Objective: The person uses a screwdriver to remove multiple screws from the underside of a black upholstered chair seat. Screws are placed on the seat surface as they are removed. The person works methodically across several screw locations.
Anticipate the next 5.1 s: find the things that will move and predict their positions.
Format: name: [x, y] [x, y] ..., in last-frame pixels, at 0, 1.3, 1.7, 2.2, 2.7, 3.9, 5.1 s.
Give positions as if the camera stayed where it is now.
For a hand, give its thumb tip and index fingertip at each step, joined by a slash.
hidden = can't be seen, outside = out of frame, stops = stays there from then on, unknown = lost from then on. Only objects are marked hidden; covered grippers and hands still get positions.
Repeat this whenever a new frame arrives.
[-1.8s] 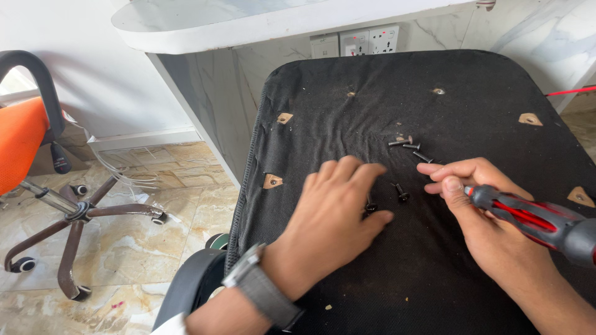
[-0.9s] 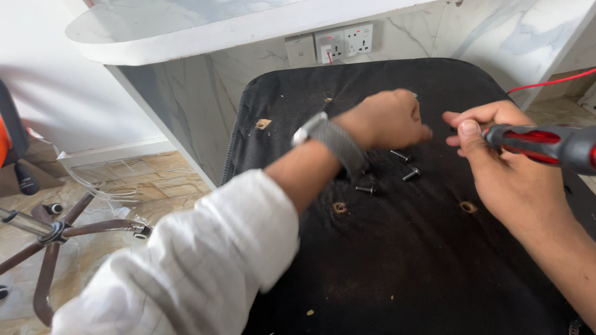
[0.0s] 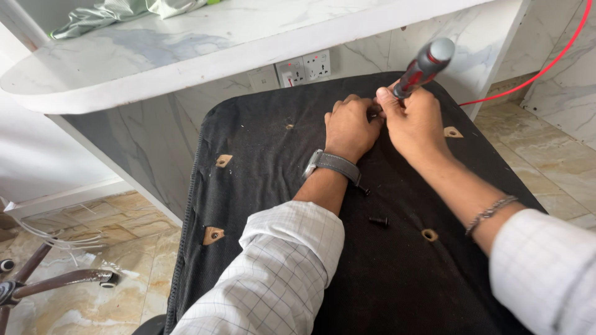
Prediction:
red and black screwdriver: [417, 73] [424, 63] [414, 67] [412, 57] [400, 68] [388, 54] [439, 72]
black screw: [374, 110] hidden hidden hidden hidden hidden [383, 125]
left hand: [380, 120]/[376, 112] [382, 114]/[379, 111] [379, 116]/[375, 111] [377, 111]/[376, 109] [375, 107]/[372, 110] [380, 127]/[381, 127] [386, 130]/[382, 118]
right hand: [380, 91]/[381, 99] [389, 92]/[390, 96] [381, 95]/[387, 100] [378, 92]/[389, 97] [376, 95]/[393, 92] [376, 95]/[399, 84] [398, 96]/[414, 88]

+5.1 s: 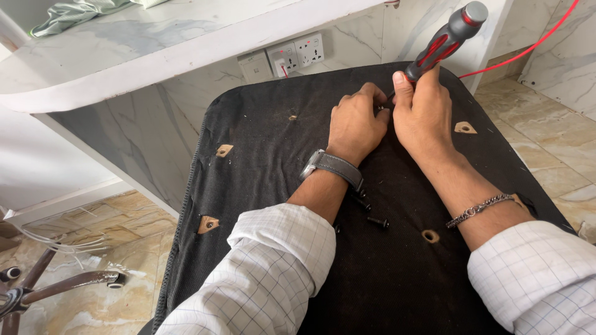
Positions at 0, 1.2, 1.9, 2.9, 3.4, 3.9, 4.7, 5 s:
red and black screwdriver: [440, 47] [396, 40] [400, 32] [399, 33] [407, 35] [383, 31] [379, 27] [379, 28]
left hand: [385, 113]/[381, 101] [378, 96]/[374, 100] [375, 102]/[373, 99] [382, 100]/[378, 101] [380, 102]/[376, 100] stops
right hand: [397, 75]/[413, 66] [374, 71]/[390, 76] [379, 79]/[390, 81] [383, 83]/[380, 85] [381, 83]/[386, 87] [378, 83]/[383, 86] stops

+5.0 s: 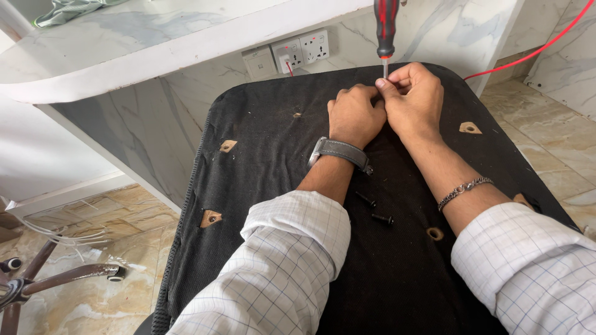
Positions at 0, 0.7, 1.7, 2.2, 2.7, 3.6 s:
red and black screwdriver: [386, 26] [402, 27] [409, 31] [409, 29] [395, 27] [408, 32]

